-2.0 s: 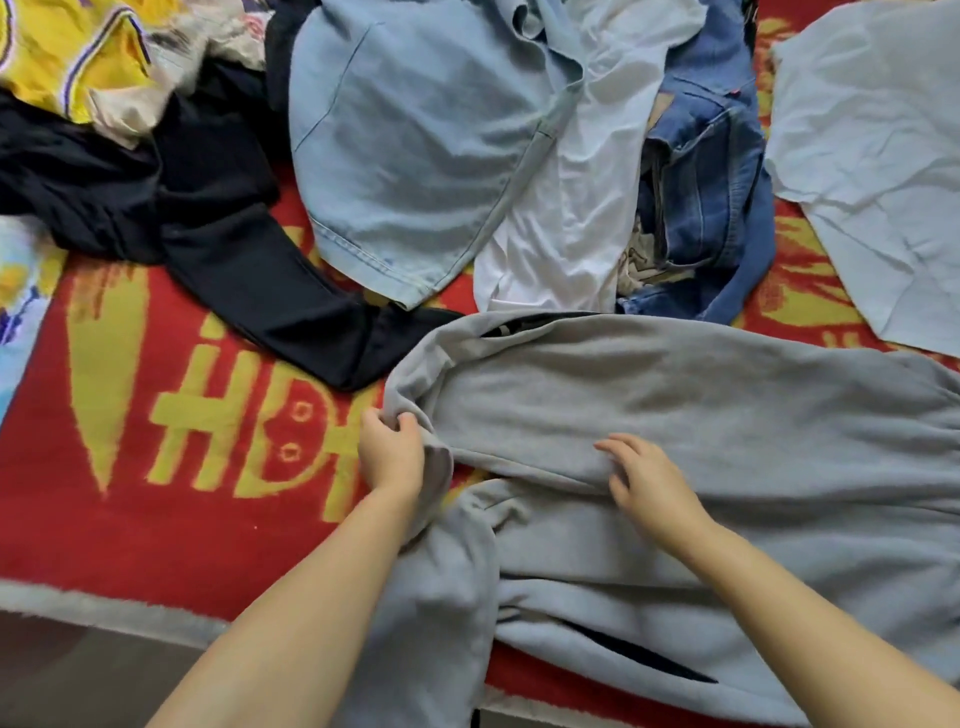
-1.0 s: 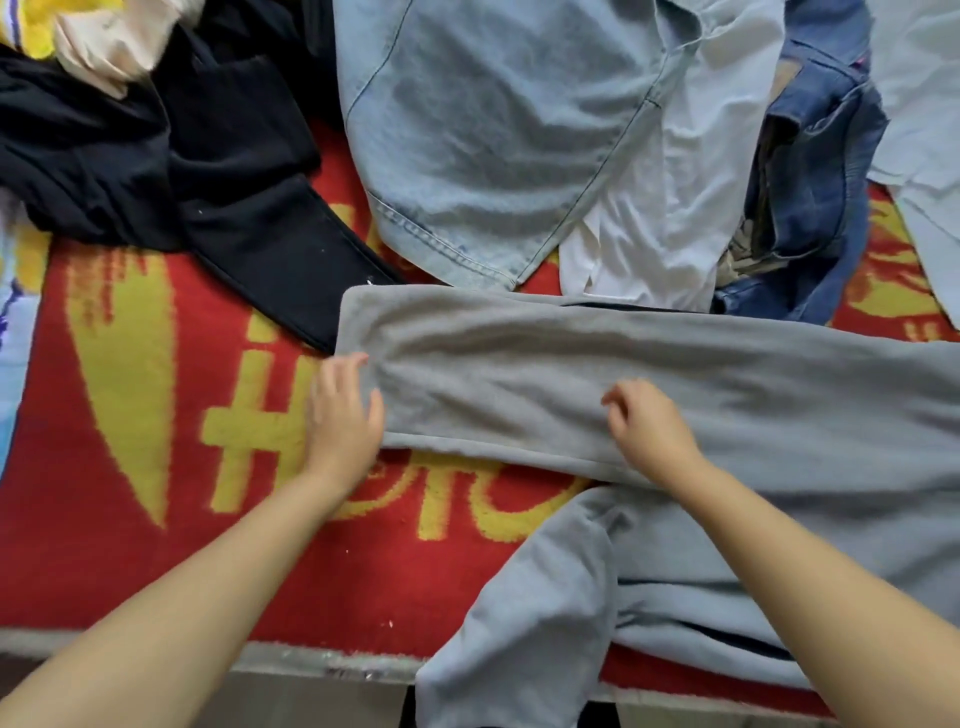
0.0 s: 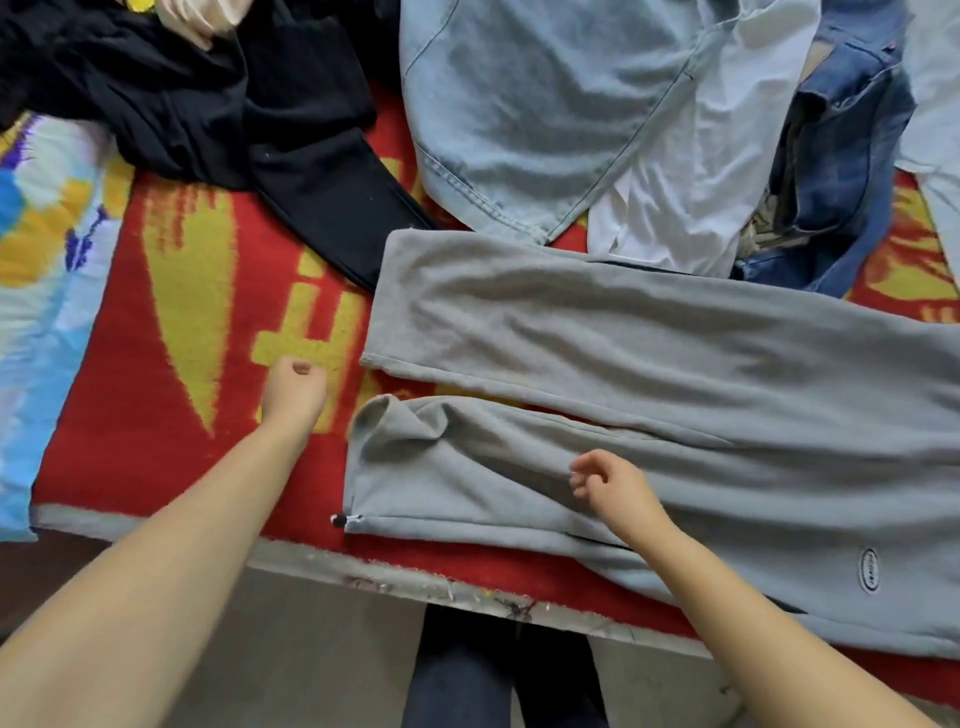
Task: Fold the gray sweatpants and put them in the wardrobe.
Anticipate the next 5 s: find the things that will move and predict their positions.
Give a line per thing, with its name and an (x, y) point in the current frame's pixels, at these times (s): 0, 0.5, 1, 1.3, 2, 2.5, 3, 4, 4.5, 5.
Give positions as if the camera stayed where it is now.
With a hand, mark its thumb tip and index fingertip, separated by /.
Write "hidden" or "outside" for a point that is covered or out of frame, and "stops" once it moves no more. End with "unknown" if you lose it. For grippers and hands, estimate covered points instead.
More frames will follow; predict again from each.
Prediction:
gray sweatpants: (720, 443) (714, 447) (723, 456) (719, 455) (655, 443) (710, 514) (710, 520) (748, 533) (793, 529) (710, 512)
left hand: (316, 374)/(318, 371) (386, 455)/(337, 433) (312, 517)/(312, 504) (399, 418)/(363, 393) (449, 254)/(473, 229) (380, 432)/(397, 440) (411, 574)/(410, 534) (829, 485)/(822, 484) (906, 553)/(939, 551) (733, 630)/(755, 574)
right hand: (598, 479)/(570, 472) (603, 547)/(599, 518) (598, 607)/(565, 572) (628, 491)/(606, 448) (676, 304)/(663, 267) (675, 504)/(653, 489) (623, 582)/(614, 565) outside/(912, 367) outside outside

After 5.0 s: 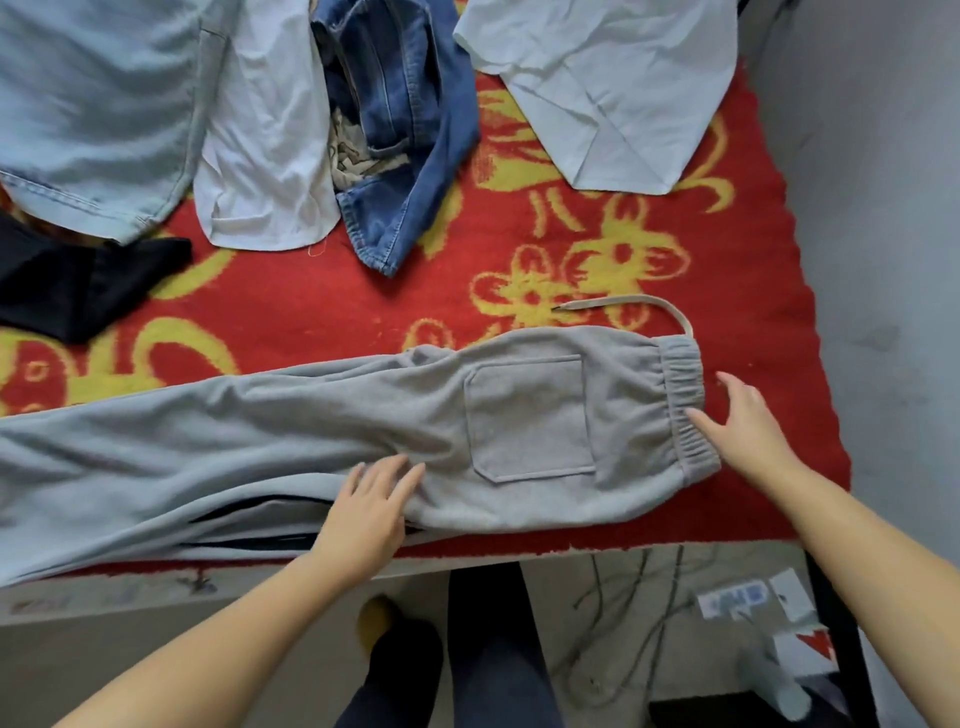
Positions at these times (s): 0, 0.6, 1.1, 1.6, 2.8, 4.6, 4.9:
gray sweatpants: (360, 435) (395, 448) (400, 455) (417, 447) (236, 466) outside outside
left hand: (383, 538)/(405, 480) (316, 568)/(347, 522) (427, 415)/(405, 367) (549, 454)/(539, 392) (355, 446)/(321, 398) outside outside
right hand: (686, 415)/(714, 382) (717, 405)/(745, 403) (570, 404)/(573, 358) (683, 394)/(689, 390) (472, 413)/(497, 391) outside outside

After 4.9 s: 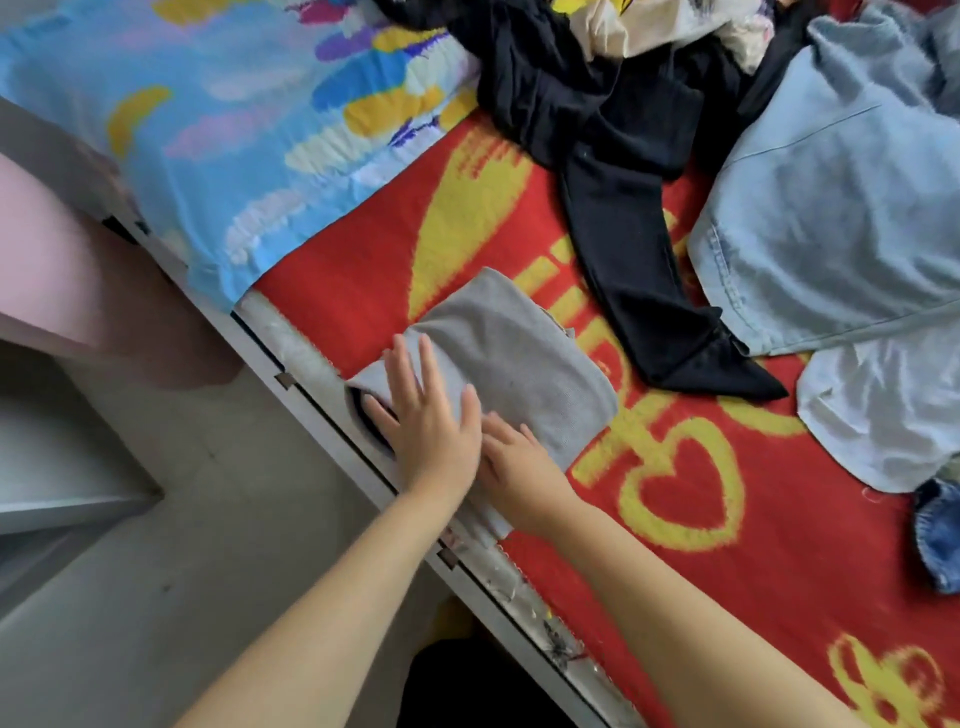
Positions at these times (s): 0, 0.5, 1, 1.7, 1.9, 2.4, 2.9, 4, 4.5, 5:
gray sweatpants: (495, 383) (477, 383) (477, 383) (477, 383) (468, 379) (388, 396) outside outside outside outside
left hand: (462, 383)/(419, 339) (461, 416)/(424, 381) (418, 386)/(384, 355) (532, 510)/(501, 426) (505, 488)/(480, 413) (359, 458)/(341, 380) outside outside outside outside
right hand: (468, 451)/(461, 416) (528, 384)/(524, 343) (488, 328)/(472, 298) (571, 442)/(516, 403) (564, 433)/(521, 404) (456, 376)/(401, 347) outside outside outside outside

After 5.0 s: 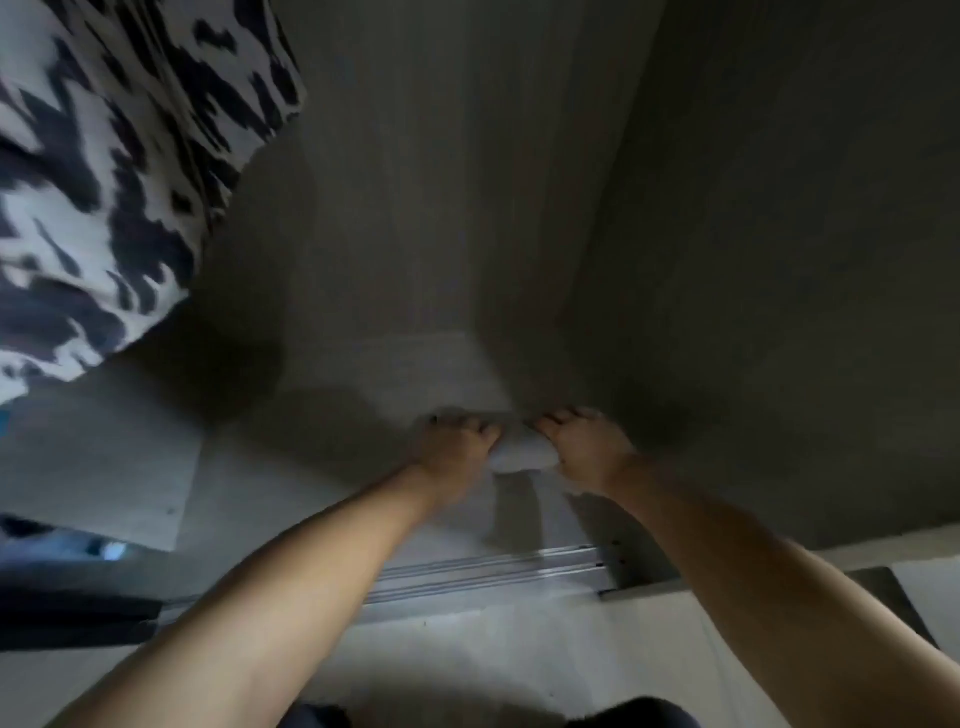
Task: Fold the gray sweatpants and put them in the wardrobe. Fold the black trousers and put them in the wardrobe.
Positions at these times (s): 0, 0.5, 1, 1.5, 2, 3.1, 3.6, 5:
gray sweatpants: (519, 447) (535, 408) (541, 434) (551, 441) (551, 441) (551, 441) hidden hidden
left hand: (471, 466)/(489, 420) (509, 440)/(527, 411) (523, 506)/(540, 459) (547, 406)/(544, 380) (638, 104)/(631, 115) unknown
right hand: (550, 453)/(527, 416) (567, 432)/(550, 409) (579, 492)/(562, 451) (603, 412)/(599, 410) (760, 91)/(749, 131) unknown

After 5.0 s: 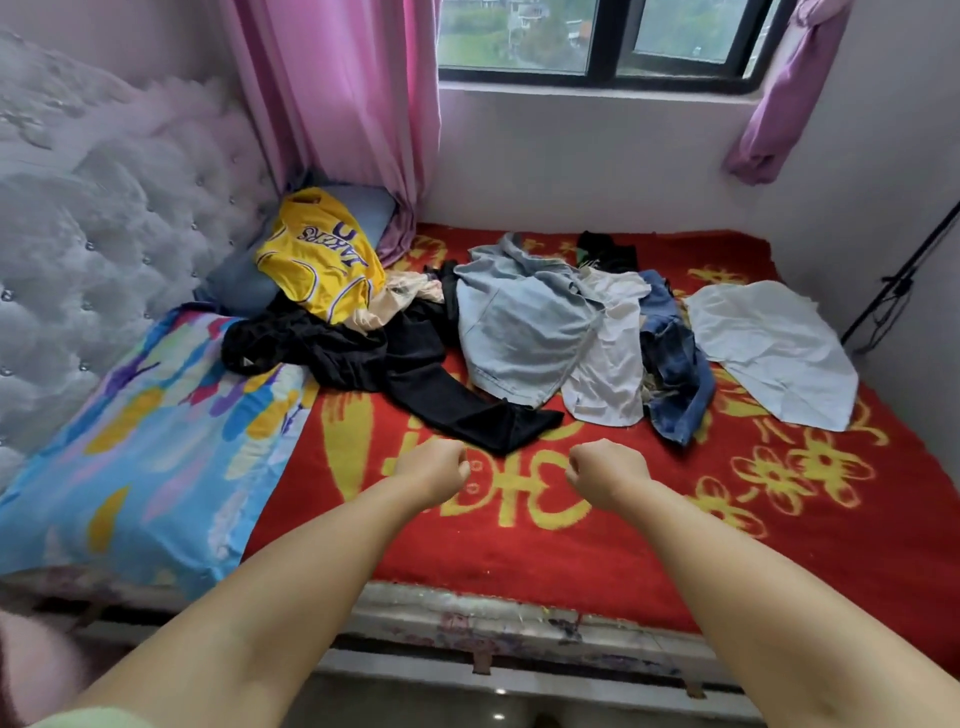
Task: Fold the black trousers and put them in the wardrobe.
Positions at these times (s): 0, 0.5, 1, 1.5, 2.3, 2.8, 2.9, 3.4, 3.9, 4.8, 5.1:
black trousers: (435, 387) (435, 387) (435, 387) (433, 379) (483, 368) (534, 357) (547, 350) (609, 384) (574, 369) (633, 417) (588, 462)
left hand: (463, 458)/(459, 467) (430, 427)/(433, 432) (418, 419)/(428, 395) (430, 410)/(433, 407) (570, 378)/(543, 378) (530, 339)/(532, 338) (537, 327)/(537, 328) (623, 231)/(632, 231) (531, 259)/(548, 262) (483, 305)/(498, 308) (501, 350)/(499, 362)
right hand: (573, 460)/(588, 478) (514, 418)/(524, 425) (453, 436)/(452, 410) (463, 402)/(465, 406) (617, 344)/(626, 350) (721, 244)/(722, 256) (754, 227)/(756, 238) (723, 279)/(728, 264) (632, 354)/(635, 349) (647, 350)/(672, 358) (677, 362)/(685, 339)

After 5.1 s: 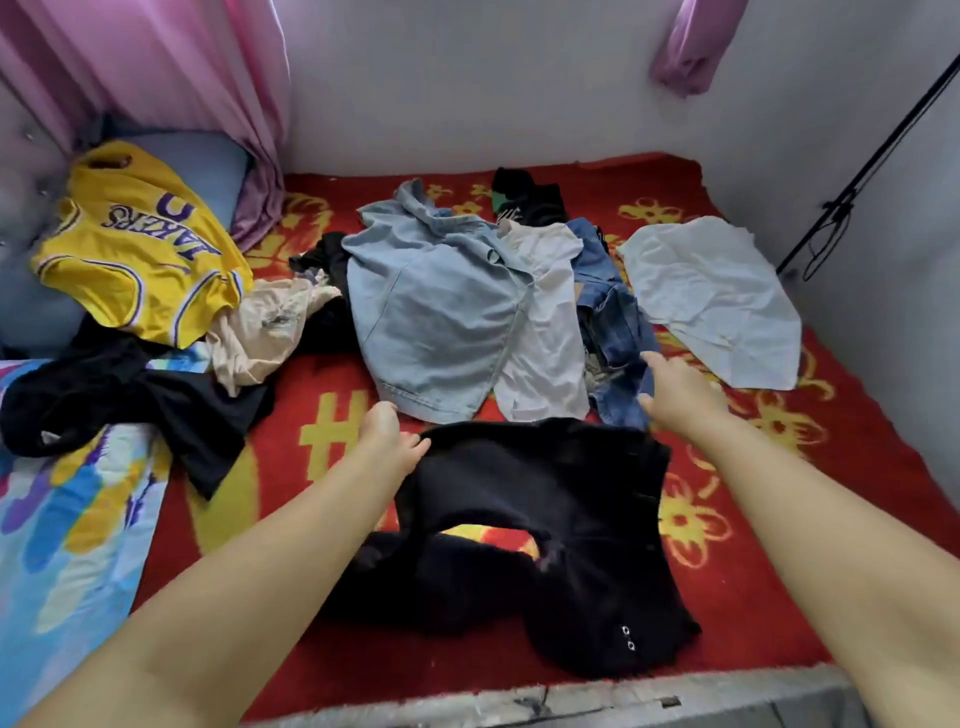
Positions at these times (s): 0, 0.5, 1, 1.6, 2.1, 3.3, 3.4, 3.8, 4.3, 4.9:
black trousers: (540, 518) (540, 518) (564, 510) (622, 506) (549, 506) (540, 504) (540, 502) (560, 504) (543, 504) (561, 504)
left hand: (402, 410)/(405, 417) (655, 561)/(630, 558) (675, 574)/(656, 545) (577, 507)/(575, 491) (420, 538)/(405, 525) (378, 647)/(384, 594) (353, 616)/(365, 581) (291, 634)/(308, 629) (290, 550)/(277, 523) (381, 571)/(394, 549)
right hand: (640, 392)/(646, 354) (653, 483)/(660, 477) (644, 462)/(642, 458) (671, 466)/(660, 444) (560, 461)/(549, 439) (546, 571)/(531, 553) (545, 566)/(535, 551) (568, 603)/(565, 597) (549, 547)/(536, 529) (596, 561)/(594, 541)

